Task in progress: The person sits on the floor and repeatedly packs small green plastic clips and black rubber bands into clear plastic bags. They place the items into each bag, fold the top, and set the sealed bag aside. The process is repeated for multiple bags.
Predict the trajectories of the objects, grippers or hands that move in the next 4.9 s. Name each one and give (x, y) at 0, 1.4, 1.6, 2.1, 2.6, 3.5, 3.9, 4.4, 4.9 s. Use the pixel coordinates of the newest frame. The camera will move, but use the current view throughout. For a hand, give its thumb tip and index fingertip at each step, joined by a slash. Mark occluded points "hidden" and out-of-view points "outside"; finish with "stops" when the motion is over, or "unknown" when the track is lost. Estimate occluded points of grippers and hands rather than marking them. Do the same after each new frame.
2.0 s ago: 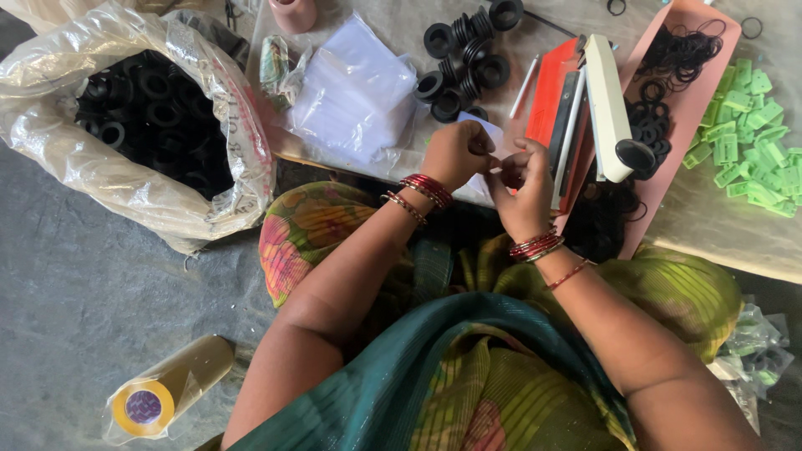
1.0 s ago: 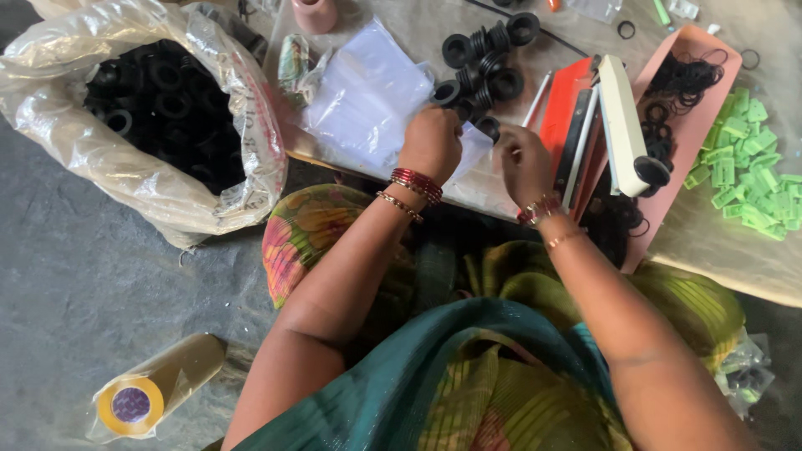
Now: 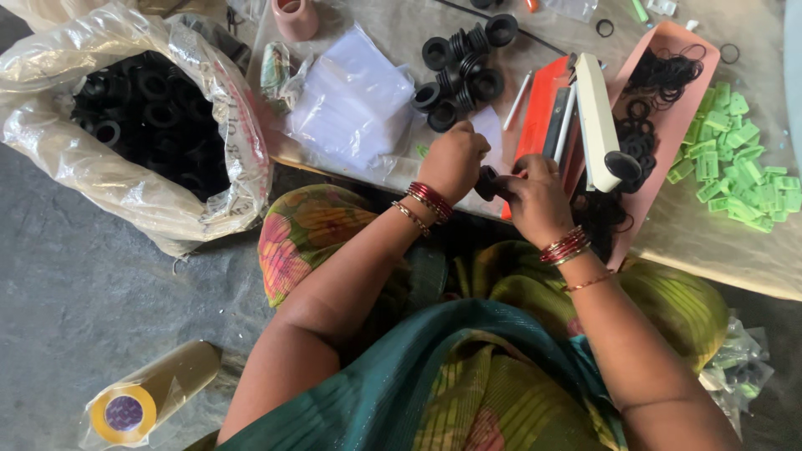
small clear plastic bag: (486, 140) (517, 166) (499, 157) (514, 134) (522, 131) (528, 129) stops
black rubber grommet: (490, 184) (509, 174) hidden hidden hidden hidden hidden hidden hidden
left hand: (481, 152)/(486, 151) (499, 168)/(503, 169) (487, 154)/(491, 156) (498, 133)/(506, 119) (507, 128)/(518, 115) (512, 131)/(527, 117) (508, 129)/(525, 115) (509, 127)/(521, 117) (514, 126)/(525, 120)
right hand: (508, 189)/(500, 183) (518, 192)/(521, 172) (545, 206)/(544, 200) (586, 222)/(590, 216) (609, 184)/(608, 185) (605, 169)/(609, 170) (597, 168)/(607, 162) (661, 149)/(653, 145) (646, 115)/(648, 118)

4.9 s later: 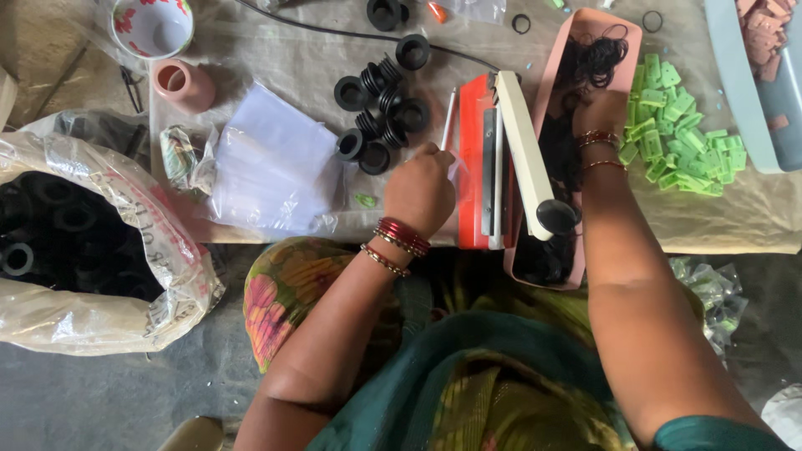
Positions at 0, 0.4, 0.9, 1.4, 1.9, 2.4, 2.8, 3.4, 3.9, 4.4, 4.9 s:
small clear plastic bag: (456, 178) (458, 178) (457, 185) (455, 179) (454, 199) (449, 230) (453, 238) (449, 203) (451, 178) (449, 169) (450, 177)
bunch of black rubber bands: hidden hidden hidden (635, 98) (614, 258) (461, 237) (464, 247) (452, 213) (441, 183) (443, 171) (444, 179)
left hand: (438, 177)/(449, 166) (440, 178)/(449, 170) (439, 182)/(445, 175) (438, 181)/(445, 173) (439, 205)/(453, 192) (438, 232)/(446, 222) (443, 234)/(446, 228) (427, 204)/(442, 185) (433, 180)/(443, 156) (430, 176)/(442, 148) (431, 178)/(441, 160)
right hand: (584, 97)/(587, 98) (593, 88)/(590, 94) (614, 66)/(617, 78) (650, 59)/(646, 75) (616, 233)/(611, 222) (474, 209)/(464, 222) (476, 228)/(470, 223) (729, 160)/(731, 160) (619, 126)/(636, 103) (603, 142)/(610, 113) (591, 171)/(592, 154)

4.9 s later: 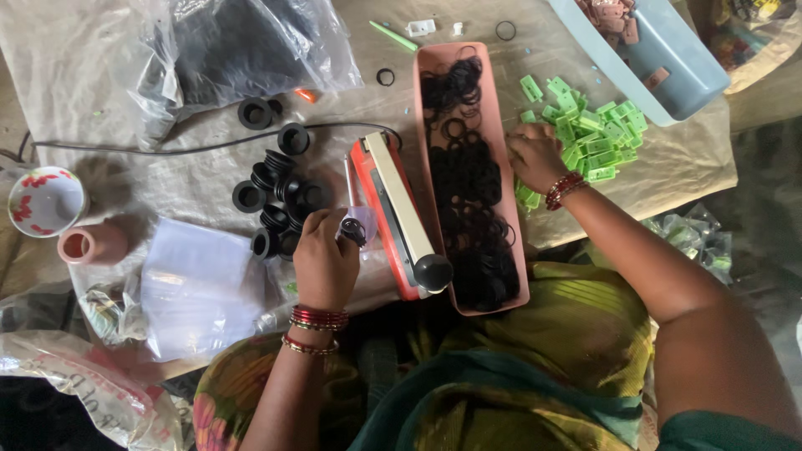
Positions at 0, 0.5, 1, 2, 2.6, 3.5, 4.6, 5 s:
small clear plastic bag: (357, 227) (360, 227) (363, 226) (360, 236) (360, 240) (350, 235) (380, 243) (379, 268)
small bunch of green plastic clips: hidden hidden hidden (605, 165) (609, 178) (500, 227) (374, 243) (377, 252)
left hand: (340, 235)/(343, 214) (343, 235)/(347, 210) (347, 237)/(351, 211) (345, 243)/(345, 227) (346, 247)/(350, 226) (332, 253)/(335, 224) (364, 257)/(372, 228) (385, 257)/(387, 239)
right hand: (511, 161)/(505, 145) (519, 184)/(512, 165) (572, 121)/(592, 103) (604, 176)/(605, 167) (602, 182)/(616, 188) (510, 253)/(510, 210) (390, 263)/(384, 259) (399, 270)/(390, 266)

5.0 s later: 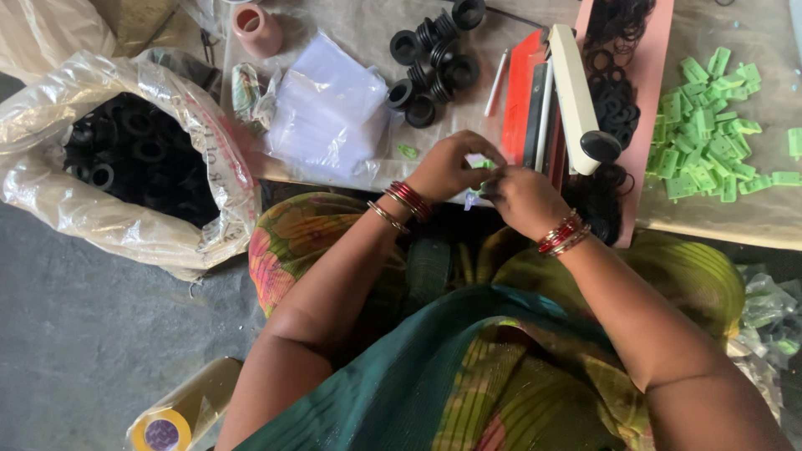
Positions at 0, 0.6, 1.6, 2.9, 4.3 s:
small clear plastic bag: (476, 185) (465, 170) (457, 174) (461, 178) (461, 179)
small bunch of green plastic clips: (482, 169) (457, 165) (457, 170) (454, 176) (455, 185)
left hand: (490, 176)/(500, 160) (443, 172)/(455, 159) (448, 178)/(453, 162) (449, 183)/(458, 165) (446, 185)/(453, 163)
right hand: (492, 196)/(485, 190) (482, 203)/(480, 184) (472, 210)/(469, 175) (466, 206)/(468, 169) (487, 199)/(484, 174)

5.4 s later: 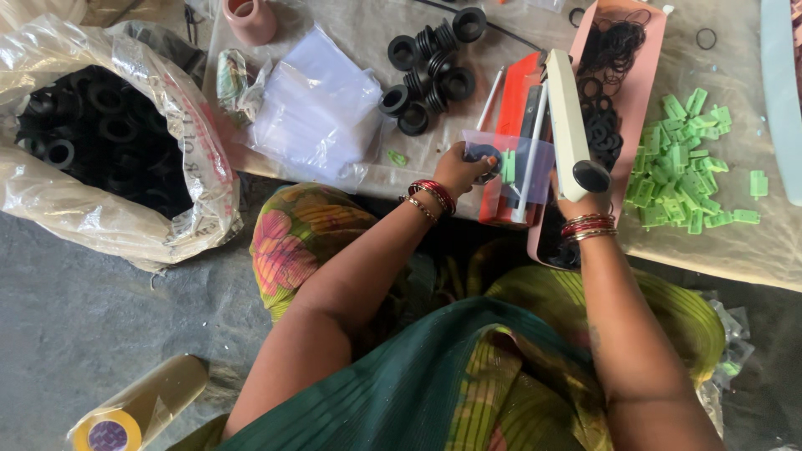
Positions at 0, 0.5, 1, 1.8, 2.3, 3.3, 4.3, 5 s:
small clear plastic bag: (508, 167) (503, 163) (497, 156) (496, 152) (496, 157) (521, 202) (613, 204) hidden
black rubber grommet: (482, 160) (484, 160) (484, 157) (486, 155) (484, 158) (503, 185) (567, 204) hidden
small bunch of green plastic clips: (508, 165) (510, 164) (510, 162) (509, 159) (508, 162) (530, 203) (596, 205) hidden
red heat sealer with cream lever: (539, 135) (533, 138) (526, 139) (527, 140) (525, 144) (550, 136) stops
left hand: (493, 158)/(481, 155) (496, 158)/(480, 158) (495, 155)/(477, 150) (486, 146)/(475, 146) (489, 149)/(478, 151) (512, 195)/(511, 181) (516, 190)/(512, 173) (425, 90)/(421, 79)
right hand: (552, 169)/(565, 161) (569, 157)/(588, 115) (535, 195)/(553, 160) (537, 193)/(550, 159) (543, 190)/(561, 152) (580, 191)/(561, 174) (659, 211)/(680, 189) (550, 223)/(558, 208)

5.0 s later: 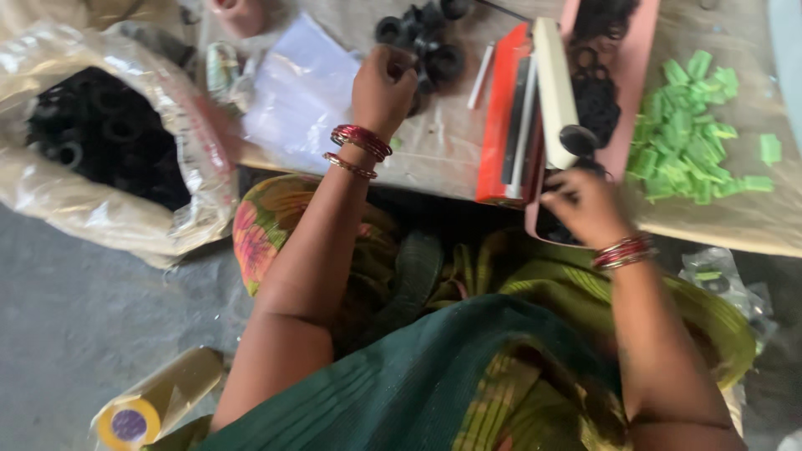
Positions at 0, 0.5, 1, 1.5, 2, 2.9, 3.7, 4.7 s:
small clear plastic bag: hidden (308, 101) (315, 97) (457, 148) (440, 136) (468, 173) (465, 142) (468, 120)
left hand: (408, 71)/(404, 60) (344, 134)/(334, 101) (348, 122)/(354, 122) (426, 120)/(425, 120) (395, 113)/(386, 112) (452, 166)/(448, 155) (479, 182)/(479, 162) (448, 147)/(454, 135)
right hand: (545, 199)/(553, 184) (465, 224)/(474, 203) (467, 226)/(471, 199) (457, 193)/(478, 147) (470, 175)/(473, 171) (466, 172)/(497, 151) (479, 182)/(491, 151) (478, 154)/(480, 140)

